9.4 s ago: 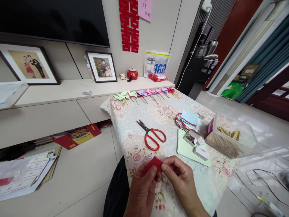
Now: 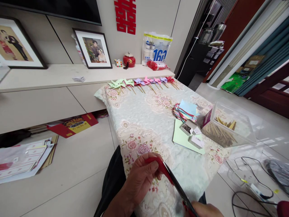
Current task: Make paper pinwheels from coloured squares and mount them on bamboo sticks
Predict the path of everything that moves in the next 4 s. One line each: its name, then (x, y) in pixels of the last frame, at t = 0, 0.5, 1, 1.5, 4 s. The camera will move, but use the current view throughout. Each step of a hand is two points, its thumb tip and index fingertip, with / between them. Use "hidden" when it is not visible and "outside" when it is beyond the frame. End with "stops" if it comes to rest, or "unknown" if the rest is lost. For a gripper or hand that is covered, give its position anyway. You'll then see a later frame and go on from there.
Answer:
red-handled scissors: hidden hidden (207, 176) (190, 174) hidden
left hand: (160, 163)/(160, 161) (160, 164)/(159, 160) (163, 162)/(160, 161) (166, 171)/(171, 170) (153, 154)/(152, 157)

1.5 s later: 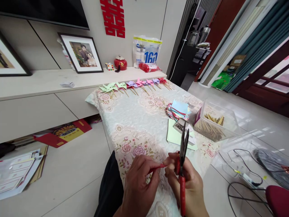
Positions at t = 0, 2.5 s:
red paper square: (158, 167) (151, 163)
left hand: (160, 170)/(163, 169) (145, 155)/(145, 158)

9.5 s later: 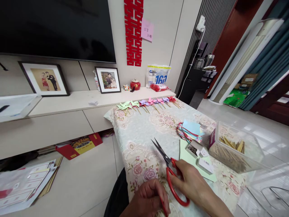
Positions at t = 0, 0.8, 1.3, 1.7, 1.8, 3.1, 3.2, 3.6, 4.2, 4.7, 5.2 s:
red paper square: (163, 206) (165, 207) (177, 174) (177, 177) (177, 177) (178, 189) (178, 189) (179, 191) (188, 198) (188, 197) (187, 196)
red-handled scissors: (170, 165) (146, 149) (148, 148) (148, 148) (148, 148) (148, 148) (148, 148) (148, 148) (148, 148) (148, 148) (143, 145)
left hand: (163, 200)/(162, 203) (165, 202)/(163, 205) (175, 170)/(170, 170) (170, 166)/(173, 168) (174, 169)/(175, 168) (178, 179)/(178, 175) (178, 180)/(179, 175) (178, 180)/(179, 178) (178, 189)/(181, 187) (160, 169)/(165, 164) (158, 178)/(166, 174)
right hand: (171, 175)/(175, 178) (149, 159)/(149, 160) (189, 175)/(181, 167) (184, 174)/(179, 171) (184, 174)/(180, 172) (183, 177)/(178, 174) (183, 178)/(178, 174) (183, 178)/(178, 174) (182, 176)/(178, 173) stops

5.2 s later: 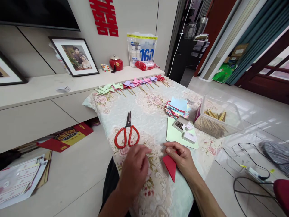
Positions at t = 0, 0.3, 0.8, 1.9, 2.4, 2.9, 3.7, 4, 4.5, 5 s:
red paper square: (170, 166) (171, 166) (171, 167) (155, 158) (155, 158) (155, 158) (155, 158) (156, 158) stops
left hand: (143, 156)/(151, 151) (159, 165)/(168, 159) (164, 167)/(170, 161) (149, 149)/(149, 147) (148, 148)/(148, 146) (149, 148)/(149, 146) (149, 148)/(149, 145) (150, 148)/(150, 145) (149, 148)/(150, 145) (151, 149)/(152, 147)
right hand: (166, 149)/(163, 147) (167, 149)/(164, 146) (166, 149)/(163, 147) (168, 152)/(164, 144) (166, 159)/(163, 142) (164, 160)/(162, 142) (162, 163)/(160, 141) (162, 162)/(160, 141) (162, 162)/(159, 143) (163, 160)/(159, 141)

